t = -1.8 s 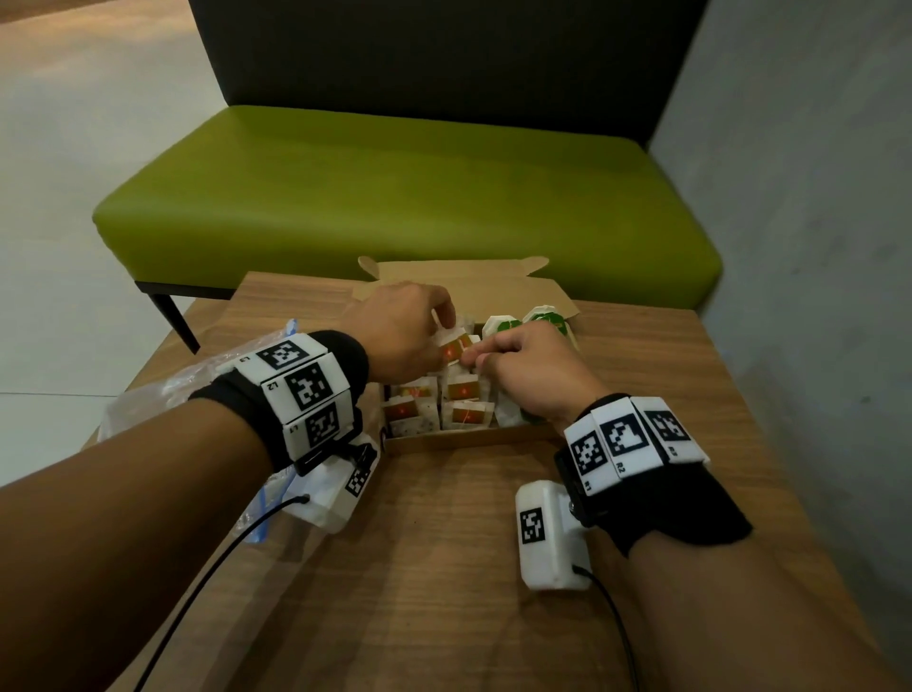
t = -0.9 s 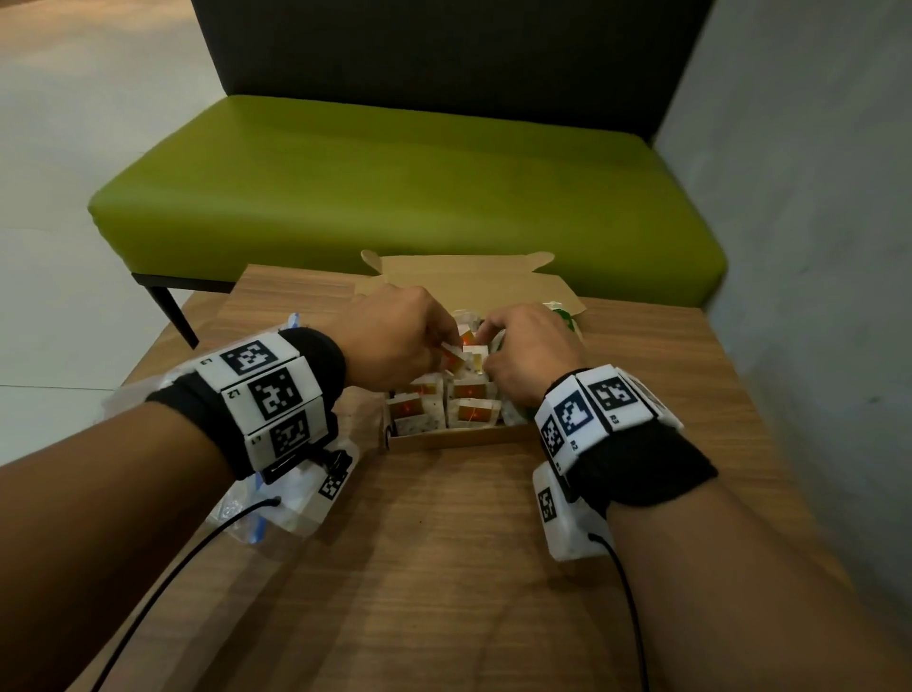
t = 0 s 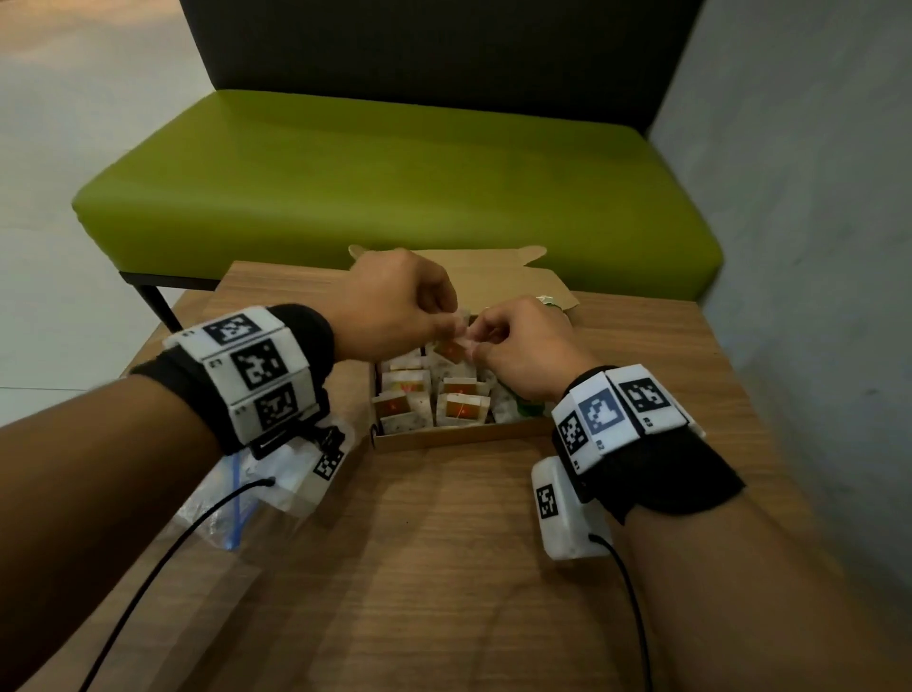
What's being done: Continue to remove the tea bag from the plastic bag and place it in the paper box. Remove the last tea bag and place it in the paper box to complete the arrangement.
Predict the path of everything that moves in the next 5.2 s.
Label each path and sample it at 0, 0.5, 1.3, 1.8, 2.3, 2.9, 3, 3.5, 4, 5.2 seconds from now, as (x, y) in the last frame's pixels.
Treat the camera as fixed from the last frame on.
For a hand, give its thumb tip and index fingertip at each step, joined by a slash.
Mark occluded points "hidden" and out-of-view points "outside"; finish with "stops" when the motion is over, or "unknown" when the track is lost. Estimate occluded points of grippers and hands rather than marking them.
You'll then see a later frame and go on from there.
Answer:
left hand: (466, 321)/(454, 311) (446, 333)/(454, 308) (465, 327)/(457, 314) (461, 313)/(465, 307) (446, 310)/(456, 312) (440, 307)/(439, 307) (444, 320)/(449, 317) (449, 342)/(445, 337) (451, 338)/(441, 324) (423, 355)/(412, 342)
right hand: (459, 342)/(459, 341) (471, 351)/(466, 347) (477, 355)/(472, 352) (471, 348)/(468, 330) (479, 347)/(471, 325) (495, 341)/(476, 330) (495, 345)/(474, 333) (464, 370)/(475, 345) (450, 368)/(474, 340) (471, 385)/(456, 370)

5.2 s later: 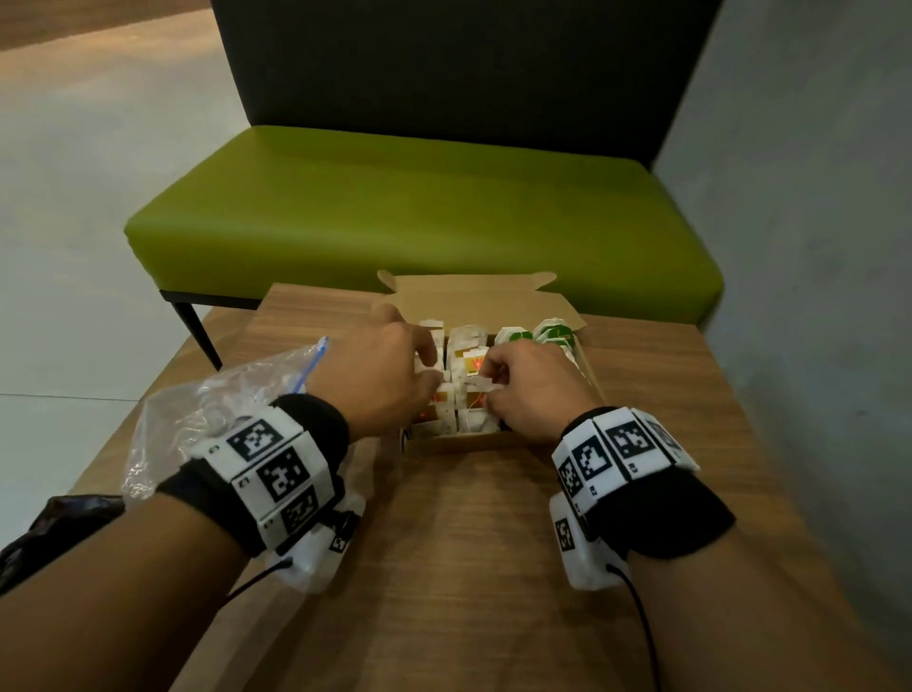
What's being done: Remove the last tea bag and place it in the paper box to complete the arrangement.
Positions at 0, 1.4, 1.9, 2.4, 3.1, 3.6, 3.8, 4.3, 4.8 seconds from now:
clear zip bag with blue seal: (214, 407) (215, 447) (221, 464) (220, 447) (232, 444) (239, 409) (263, 411) (285, 405) (241, 396)
tea bag with green tag: hidden hidden hidden hidden hidden (316, 309) (341, 316) (396, 157) (421, 322)
tea bag with orange tag: hidden hidden hidden hidden hidden (348, 330) (372, 344) (442, 220) (456, 387)
left hand: (448, 368)/(438, 357) (170, 449)/(185, 439) (172, 472)/(205, 399) (190, 439)/(202, 384) (203, 418)/(201, 386) (167, 416)/(181, 388) (192, 403)/(197, 386) (218, 397)/(210, 375) (423, 305)/(434, 327)
right hand: (489, 396)/(476, 382) (262, 470)/(246, 461) (270, 421)/(265, 438) (256, 422)/(257, 432) (213, 460)/(212, 468) (321, 297)/(315, 304) (343, 309)/(337, 310) (402, 147)/(412, 157) (418, 331)/(405, 334)

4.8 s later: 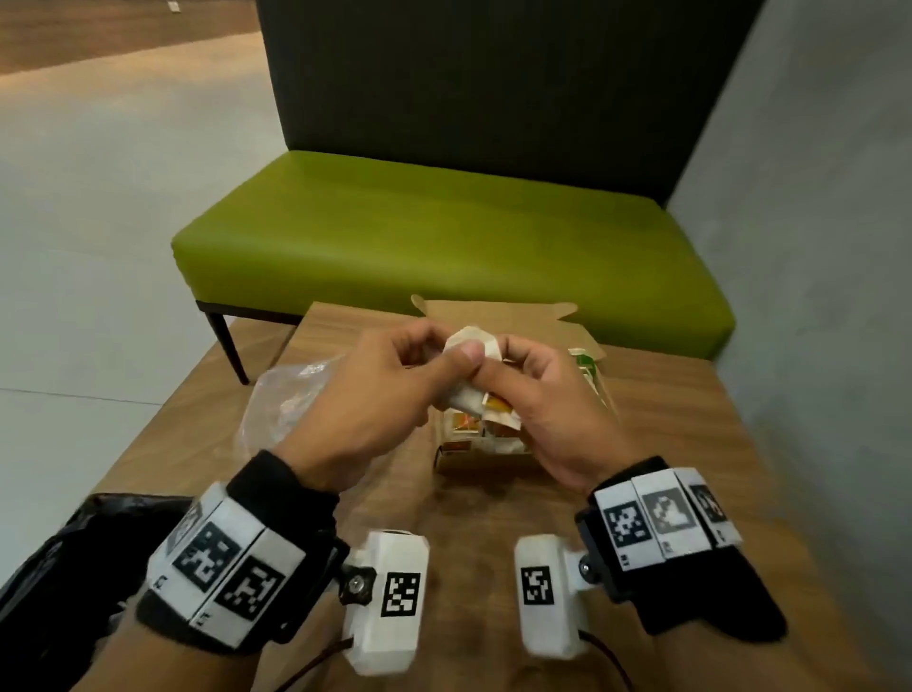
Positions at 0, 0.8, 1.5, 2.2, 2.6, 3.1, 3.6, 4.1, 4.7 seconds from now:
tea bag with green tag: (472, 351) (530, 363) (502, 352) (478, 310) (490, 305) (479, 347) (517, 401) (508, 371) (493, 360)
tea bag with orange tag: (499, 410) (520, 416) (523, 387) (532, 396) (537, 402) (551, 406) (583, 386) (559, 400) (551, 398)
left hand: (478, 337)/(483, 355) (519, 340)/(524, 347) (489, 328)/(492, 341) (458, 293)/(462, 303) (469, 289)/(473, 298) (465, 329)/(471, 337) (528, 393)/(522, 398) (513, 365)/(511, 367) (492, 353)/(495, 351)
right hand: (468, 358)/(455, 360) (503, 407)/(495, 381) (528, 389)/(531, 380) (494, 387)/(497, 406) (495, 397)/(495, 397) (499, 390)/(488, 402) (531, 365)/(527, 372) (514, 381)/(504, 385) (502, 380)/(496, 379)

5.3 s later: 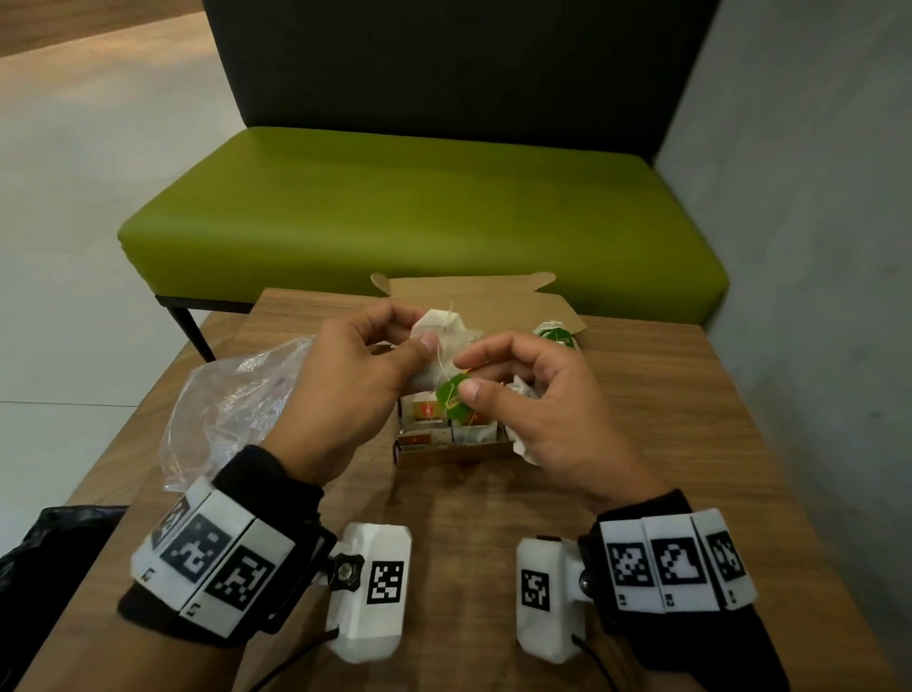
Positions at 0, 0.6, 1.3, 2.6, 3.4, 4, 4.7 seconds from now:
tea bag with green tag: (443, 347) (491, 362) (600, 378) (614, 406) (586, 410) stops
tea bag with orange tag: (522, 414) (537, 407) (639, 427) (623, 434) (615, 389) (530, 372) (452, 372)
left hand: (434, 336)/(442, 328) (481, 337)/(491, 343) (561, 367)/(558, 359) (570, 404)/(570, 415) (585, 368)/(563, 356) (501, 335)/(527, 340) (456, 367)/(442, 384)
right hand: (460, 387)/(458, 368) (493, 358)/(506, 341) (601, 388)/(606, 391) (589, 426)/(576, 425) (626, 393)/(624, 338) (547, 345)/(516, 346) (477, 402)/(479, 406)

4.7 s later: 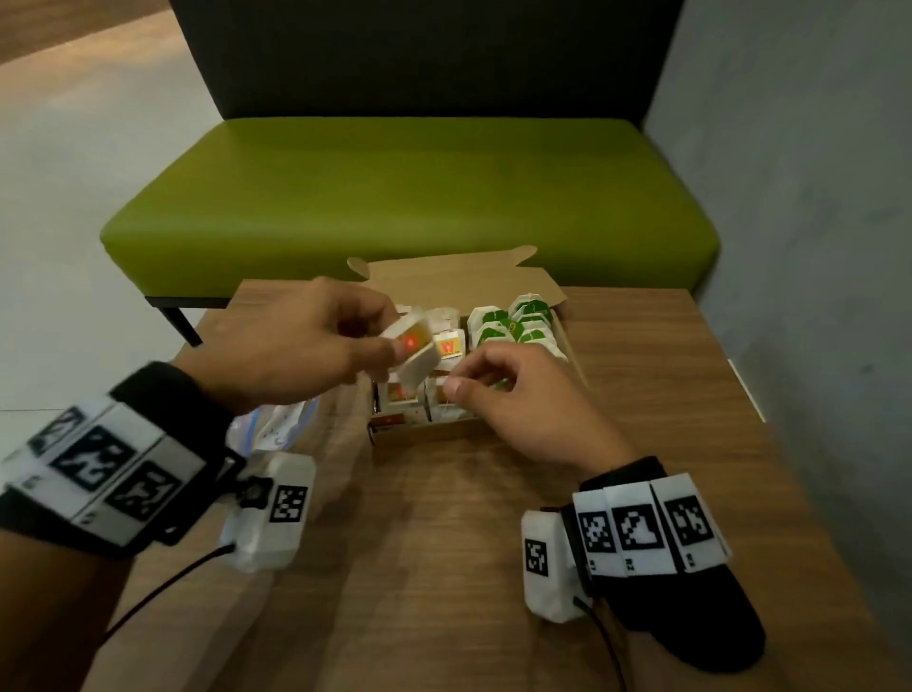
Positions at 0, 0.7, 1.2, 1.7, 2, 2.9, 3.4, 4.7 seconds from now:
tea bag with orange tag: (413, 348) (394, 398) (401, 406) (442, 396) (448, 395) (449, 397) (449, 402) (443, 398)
left hand: (417, 342)/(405, 361) (399, 384)/(370, 392) (412, 417)/(390, 410) (453, 409)/(426, 404) (463, 400)/(433, 394) (433, 350)/(430, 341) (449, 360)/(432, 343) (445, 345)/(459, 309)
right hand: (445, 378)/(448, 381) (441, 401)/(430, 402) (434, 419)/(441, 421) (442, 429)/(460, 418) (448, 416)/(458, 395) (456, 386)/(451, 345) (467, 393)/(456, 382) (448, 395)/(459, 379)

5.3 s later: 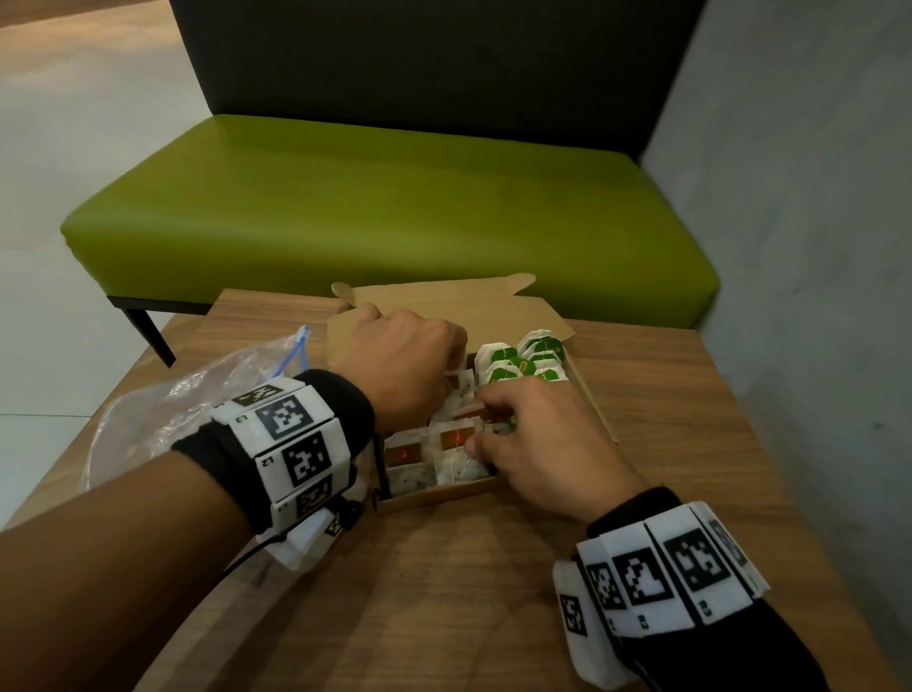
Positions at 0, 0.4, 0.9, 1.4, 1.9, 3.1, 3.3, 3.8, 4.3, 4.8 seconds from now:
left hand: (447, 368)/(452, 363) (455, 356)/(451, 347) (486, 388)/(473, 384) (466, 408)/(465, 379) (471, 380)/(474, 376) (472, 358)/(485, 359) (446, 373)/(474, 374) (448, 375)/(461, 370) (445, 342)/(444, 339) (445, 363)/(452, 362)
right hand: (460, 432)/(461, 418) (460, 423)/(460, 402) (473, 457)/(467, 388) (490, 412)/(483, 384) (494, 408)/(486, 385) (465, 429)/(489, 404) (456, 401)/(461, 349) (473, 382)/(468, 381) stops

